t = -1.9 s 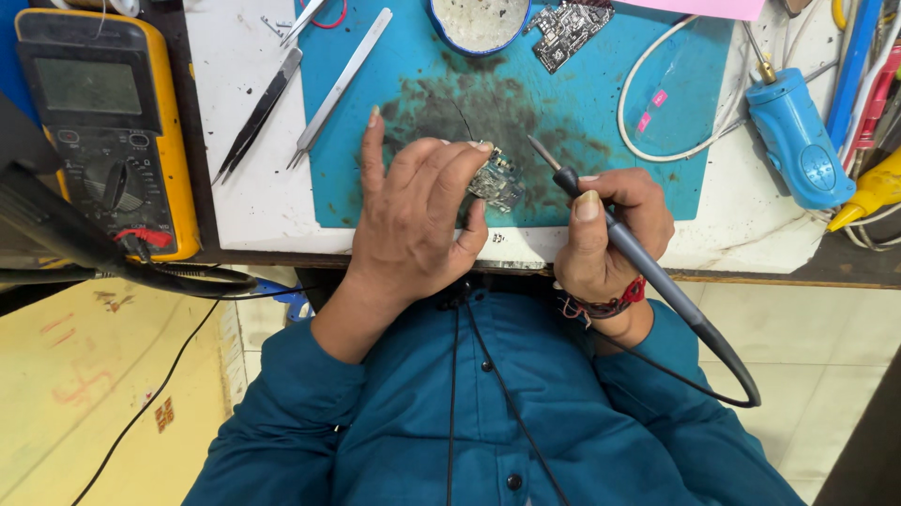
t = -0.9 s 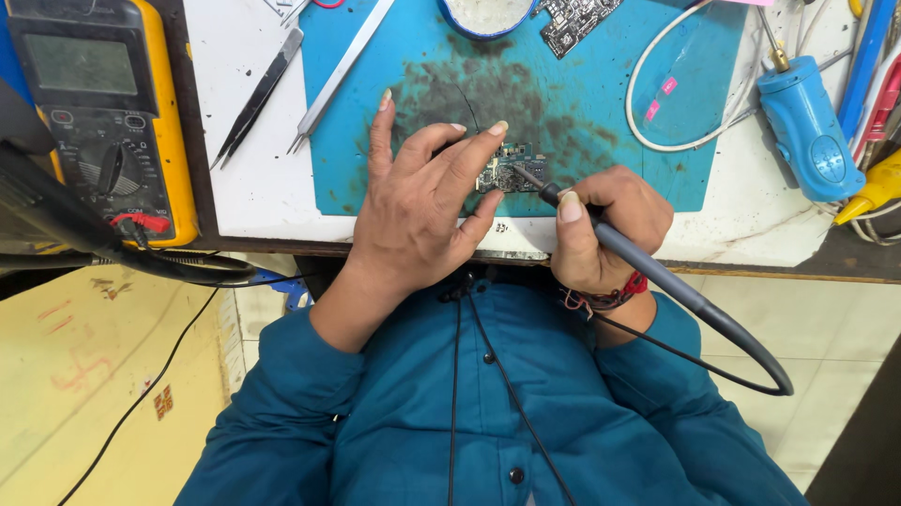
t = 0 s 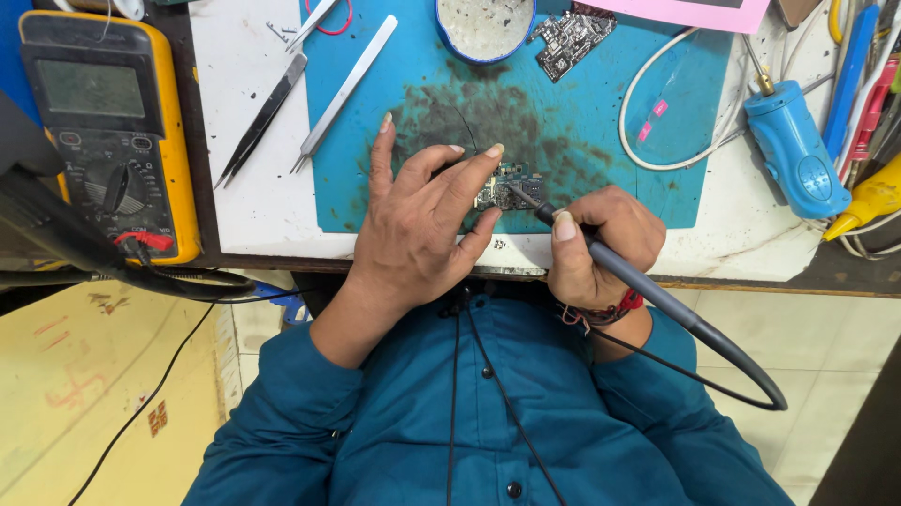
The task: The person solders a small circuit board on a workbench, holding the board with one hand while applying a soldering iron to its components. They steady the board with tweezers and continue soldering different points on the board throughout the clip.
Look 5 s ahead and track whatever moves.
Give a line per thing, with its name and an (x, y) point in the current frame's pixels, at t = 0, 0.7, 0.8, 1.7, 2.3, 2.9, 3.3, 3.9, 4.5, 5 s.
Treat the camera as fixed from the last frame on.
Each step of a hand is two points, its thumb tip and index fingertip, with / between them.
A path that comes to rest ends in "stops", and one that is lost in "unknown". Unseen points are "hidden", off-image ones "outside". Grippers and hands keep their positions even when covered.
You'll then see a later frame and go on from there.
silver tweezers: (345, 93) (345, 93) (345, 93) (350, 89) (336, 89) (361, 13) (372, 22) (363, 32) (424, 172) (438, 174)
left hand: (496, 212)/(495, 143) (496, 213)/(495, 145) (495, 213)/(495, 145) (344, 108)/(333, 105) (338, 105)/(326, 98) (413, 30)/(406, 14) (417, 30)/(410, 18) (421, 39)/(413, 30) (463, 175)/(456, 162) (472, 180)/(469, 170)
right hand: (564, 212)/(573, 220) (566, 214)/(574, 221) (567, 214)/(576, 220) (585, 198)/(586, 188) (587, 201)/(586, 193) (586, 208)/(584, 197) (582, 210)/(584, 200) (586, 209)/(585, 195) (579, 210)/(574, 215) (570, 208)/(571, 217)

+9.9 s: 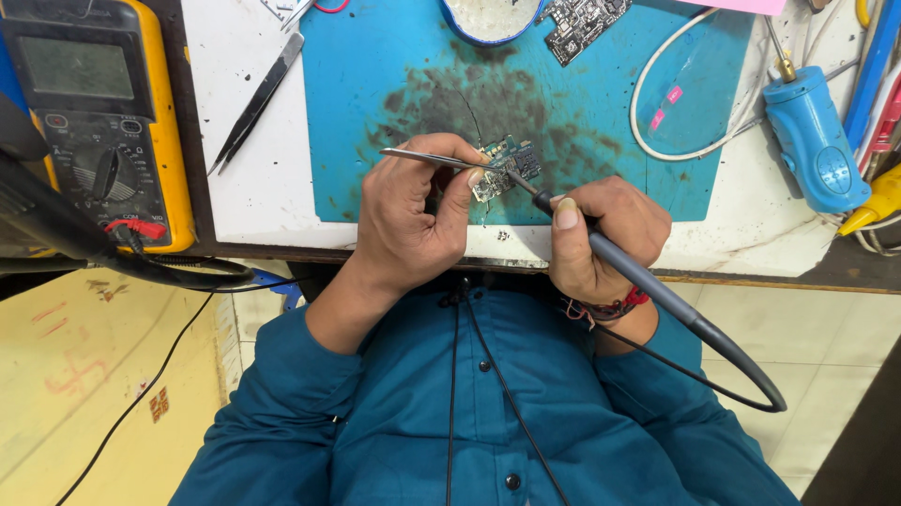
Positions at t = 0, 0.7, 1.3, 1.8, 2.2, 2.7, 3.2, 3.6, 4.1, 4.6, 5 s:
grey soldering iron: (618, 260) (629, 261) (593, 279) stops
right hand: (566, 199)/(573, 207) (576, 200)/(577, 202) (550, 229)/(561, 221) (546, 227)/(559, 221) stops

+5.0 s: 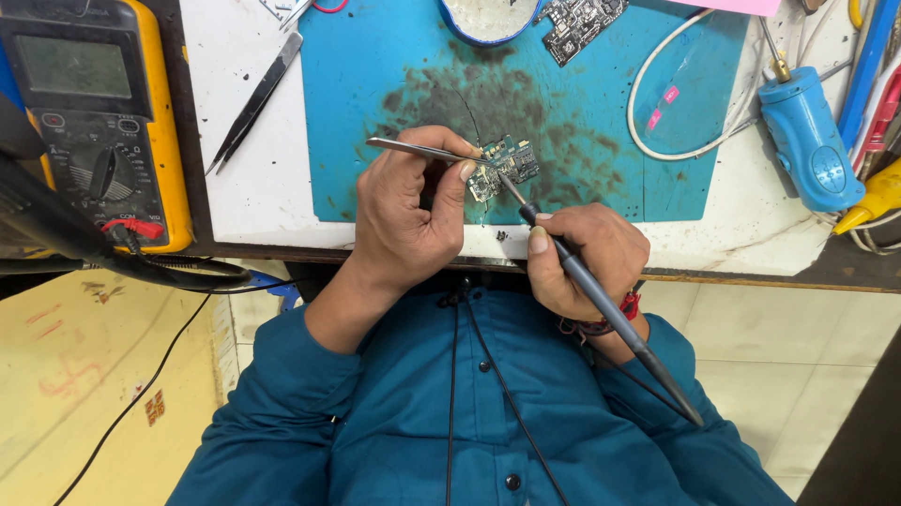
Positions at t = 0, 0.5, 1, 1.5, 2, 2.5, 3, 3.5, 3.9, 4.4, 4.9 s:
grey soldering iron: (584, 278) (584, 280) (582, 278) (583, 279) (585, 278) (583, 278) (584, 280) (584, 279) (611, 274) (544, 223) (611, 253)
silver tweezers: (429, 152) (429, 152) (428, 152) (428, 152) (430, 151) (429, 153) (428, 152) (427, 151) (425, 151) (407, 159) (422, 171)
left hand: (469, 159)/(463, 149) (468, 160)/(462, 150) (468, 160)/(463, 150) (470, 159)/(464, 149) (469, 158)/(464, 150) (467, 159)/(462, 149) (468, 159)/(462, 150) (467, 160)/(462, 150) (464, 158)/(459, 148) (449, 165)/(442, 146) (466, 174)/(459, 160)
right hand: (538, 225)/(552, 221) (537, 226)/(551, 222) (537, 224)/(551, 219) (538, 225)/(552, 221) (539, 225)/(551, 221) (539, 225)/(550, 221) (539, 225)/(551, 222) (540, 226)/(552, 223) (566, 216)/(573, 195) (504, 188)/(529, 146) (549, 196)/(567, 184)

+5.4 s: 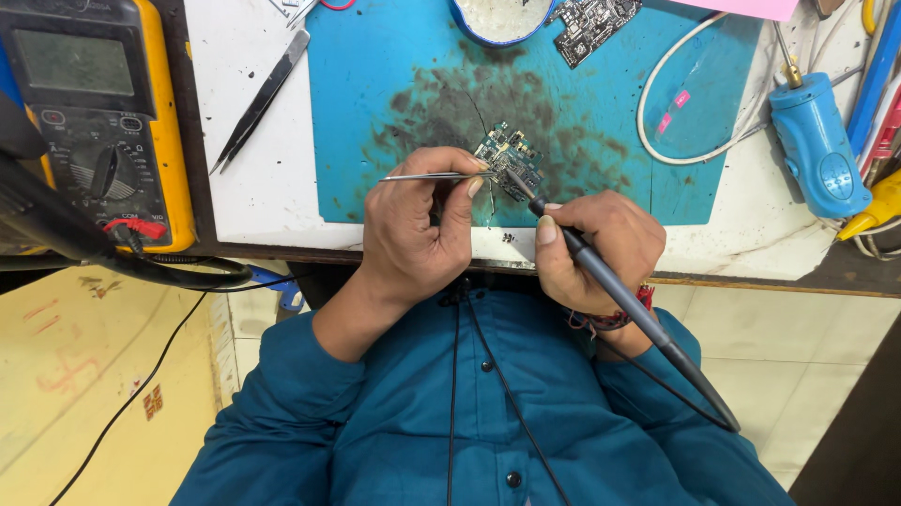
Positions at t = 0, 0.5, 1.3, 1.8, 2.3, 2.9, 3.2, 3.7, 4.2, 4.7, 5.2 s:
grey soldering iron: (601, 271) (601, 271) (641, 251) (614, 294) (610, 267) stops
right hand: (547, 214)/(562, 215) (548, 215)/(564, 215) (595, 189)/(607, 180) (579, 230)/(582, 219) (560, 211)/(569, 207) (551, 206)/(564, 211) stops

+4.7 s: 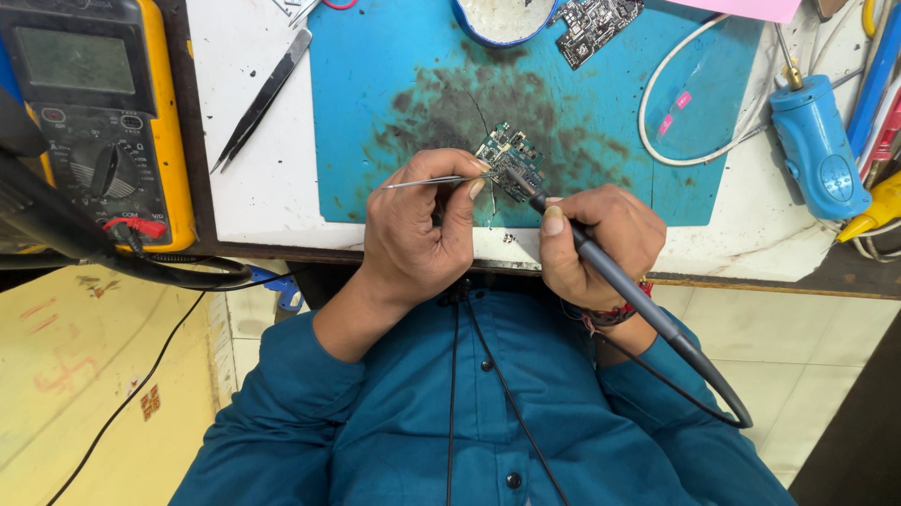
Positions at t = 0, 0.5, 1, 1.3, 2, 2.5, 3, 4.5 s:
right hand: (552, 205)/(564, 212) (554, 205)/(566, 212) (565, 197)/(583, 188) (551, 205)/(567, 196) (547, 206)/(561, 209) stops

